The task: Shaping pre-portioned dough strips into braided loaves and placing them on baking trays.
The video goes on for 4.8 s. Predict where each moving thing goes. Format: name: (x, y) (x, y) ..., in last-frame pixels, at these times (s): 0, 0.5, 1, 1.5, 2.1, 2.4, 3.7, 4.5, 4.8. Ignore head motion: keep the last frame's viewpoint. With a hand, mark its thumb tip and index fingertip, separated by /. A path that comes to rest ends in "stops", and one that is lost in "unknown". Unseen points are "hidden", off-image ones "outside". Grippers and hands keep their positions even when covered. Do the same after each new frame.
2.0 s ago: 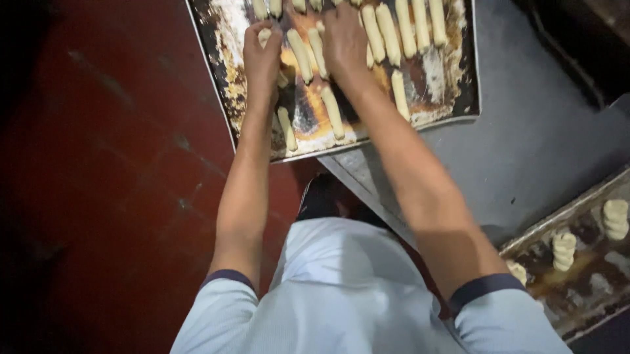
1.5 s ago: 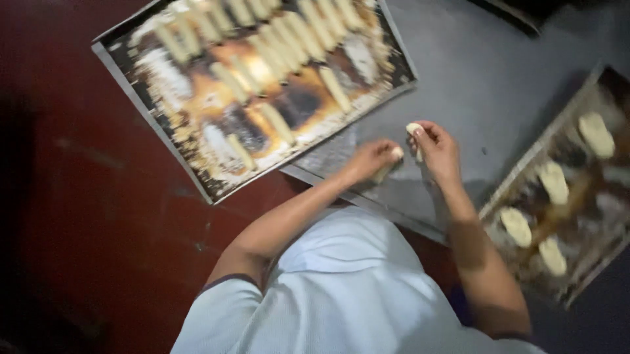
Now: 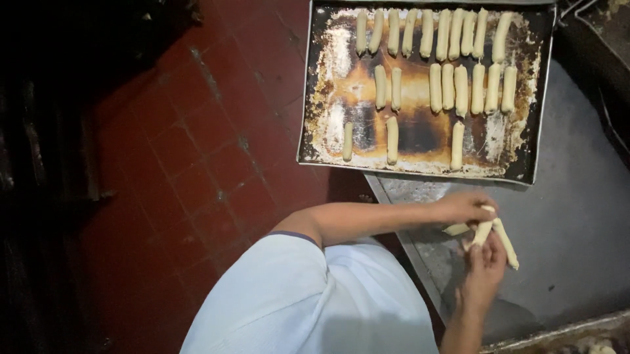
three-strand dough braid: (483, 230) (486, 238) (484, 244) (494, 239) (494, 244) (489, 235) (473, 229) outside outside
left hand: (495, 214)/(497, 214) (494, 217)/(492, 217) (492, 229)/(492, 227) (502, 229)/(504, 224) (501, 251)/(521, 221) (466, 251)/(472, 235) (452, 247)/(457, 250) outside outside
right hand: (482, 244)/(493, 234) (487, 277)/(497, 272) (490, 290)/(496, 289) (466, 261)/(489, 264) (509, 265)/(516, 255) (539, 290)/(541, 284) (454, 258)/(459, 253) outside outside

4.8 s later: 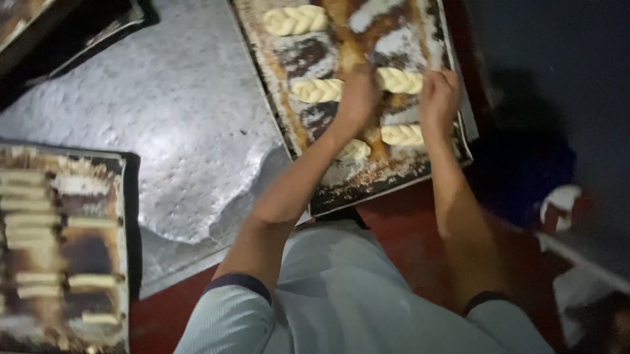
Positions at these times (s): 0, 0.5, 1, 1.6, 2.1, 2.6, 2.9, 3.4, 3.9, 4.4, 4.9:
three-strand dough braid: hidden hidden (26, 248) outside (178, 187) (192, 188) (212, 174) (210, 181) (185, 188) stops
left hand: (373, 83)/(375, 84) (178, 165)/(174, 151) outside outside (180, 179)/(170, 171) (175, 177)/(169, 175) (197, 163)/(189, 160) (212, 182)/(181, 163) (181, 206)/(178, 202) (192, 214)/(171, 205) (205, 219)/(207, 222)
right hand: (433, 77)/(433, 86) (275, 92)/(272, 82) outside (76, 189)/(81, 183) (172, 180)/(167, 176) (220, 203)/(213, 194) (215, 214)/(209, 203) (221, 172)/(215, 165) (212, 189)/(207, 187) (212, 234)/(199, 228) (219, 211)/(214, 209)

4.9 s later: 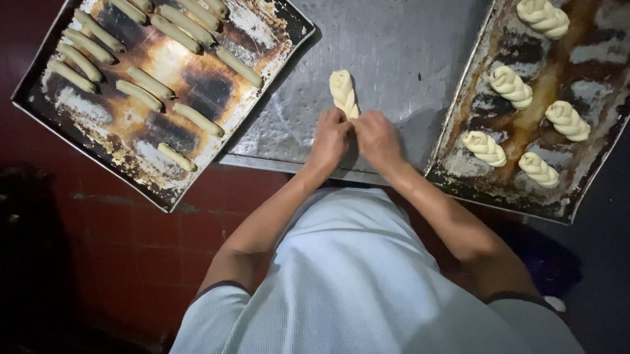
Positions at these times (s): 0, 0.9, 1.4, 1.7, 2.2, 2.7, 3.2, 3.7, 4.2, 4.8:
three-strand dough braid: (344, 96) (612, 37) (613, 39) (602, 55) stops
three-strand dough braid: hidden hidden hidden hidden hidden (129, 127) (259, 121) (326, 107) (346, 101) (353, 108)
left hand: (348, 128)/(348, 133) (332, 118)/(324, 96) (334, 117)/(325, 95) (322, 117)/(314, 95) (176, 138)/(166, 134) (112, 116)/(109, 117) (242, 99)/(248, 95) (328, 84)/(330, 77) (341, 92)/(342, 84) (359, 105)/(340, 72)
right hand: (357, 130)/(355, 126) outside (603, 49)/outside (604, 48)/(611, 37) (325, 53)/(319, 38) (125, 77)/(123, 65) (292, 72)/(290, 66) (329, 102)/(340, 76) (347, 133)/(355, 115) (371, 121)/(372, 114)

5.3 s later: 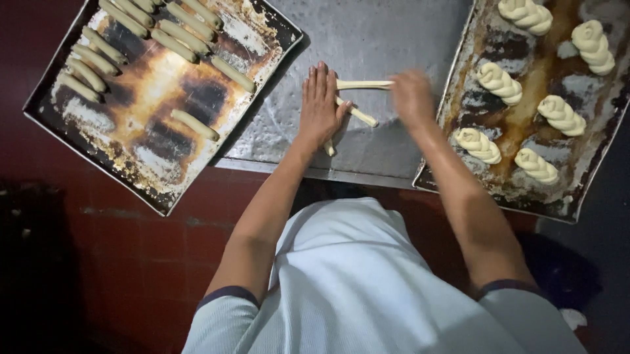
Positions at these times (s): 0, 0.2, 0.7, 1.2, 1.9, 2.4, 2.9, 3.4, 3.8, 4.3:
three-strand dough braid: (348, 104) (342, 97) (331, 102) (331, 98) (334, 110) (152, 150) stops
three-strand dough braid: hidden hidden hidden hidden hidden hidden (94, 66) (318, 120) (317, 110) (340, 105)
left hand: (351, 98)/(332, 67) (338, 134)/(325, 117) (342, 122)/(341, 110) (338, 123)/(331, 122) (323, 94)/(325, 86) (86, 123)/(91, 118) (60, 54)/(54, 56) (313, 108)/(317, 101) (317, 85)/(317, 75) (333, 97)/(330, 87)
right hand: (389, 83)/(390, 79) (395, 85)/(396, 82) (370, 118)/(370, 113) (351, 119)/(352, 113) (332, 123)/(337, 117) (162, 141)/(158, 138) (187, 105)/(186, 101) (332, 88)/(334, 78) (318, 107)/(326, 80) (340, 140)/(349, 121)

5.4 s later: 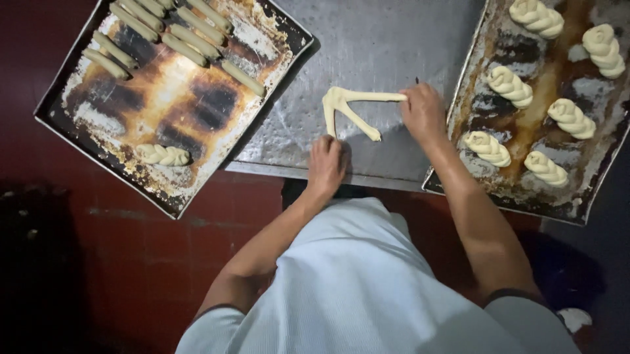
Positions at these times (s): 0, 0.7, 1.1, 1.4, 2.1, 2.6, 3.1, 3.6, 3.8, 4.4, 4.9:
three-strand dough braid: (346, 110) (335, 118) (340, 108) (343, 115) (192, 118) stops
three-strand dough braid: hidden hidden hidden hidden hidden (102, 54) (292, 108) (321, 112) (334, 116) (360, 114) (358, 112)
left hand: (345, 150)/(338, 138) (315, 134)/(306, 128) (348, 144)/(347, 138) (340, 141)/(339, 135) (129, 111)/(129, 100) (77, 37)/(75, 41) (287, 90)/(287, 86) (308, 96)/(309, 88) (323, 102)/(327, 92) (351, 86)/(349, 81) (364, 113)/(348, 80)
right hand: (403, 97)/(400, 94) (345, 160)/(344, 144) (357, 134)/(355, 129) (353, 143)/(355, 136) (204, 118)/(201, 111) (218, 74)/(217, 69) (328, 79)/(333, 68) (330, 105)/(340, 81) (325, 137)/(343, 101) (322, 138)/(332, 128) (369, 114)/(374, 101)

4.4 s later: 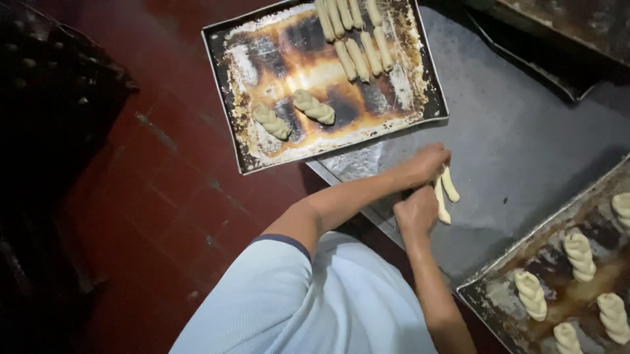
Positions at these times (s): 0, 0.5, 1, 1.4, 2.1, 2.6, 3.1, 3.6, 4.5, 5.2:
three-strand dough braid: (444, 192) (445, 189) (447, 190) (450, 191) (438, 177) (433, 178) (434, 182) (422, 140) (355, 82) (355, 82)
pale dough strip: (371, 53) (371, 53) (371, 53) hidden hidden hidden hidden hidden (369, 48) (440, 163)
pale dough strip: (325, 20) (325, 20) (325, 20) hidden hidden hidden hidden hidden (310, 11) (326, 6)
left hand: (445, 166)/(447, 161) (452, 193)/(454, 161) (449, 192)/(451, 161) (452, 190)/(455, 161) (438, 200)/(445, 192) (421, 190)/(412, 183) (415, 203)/(419, 200) (333, 79)/(333, 75) outside (331, 1)/outside
right hand: (406, 190)/(419, 187) (453, 196)/(463, 190) (445, 208)/(448, 202) (472, 203)/(482, 194) (451, 214)/(463, 202) (434, 207)/(445, 197) (429, 210)/(432, 209) (430, 146)/(430, 141) (362, 37)/(366, 37) (447, 144)/(447, 142)

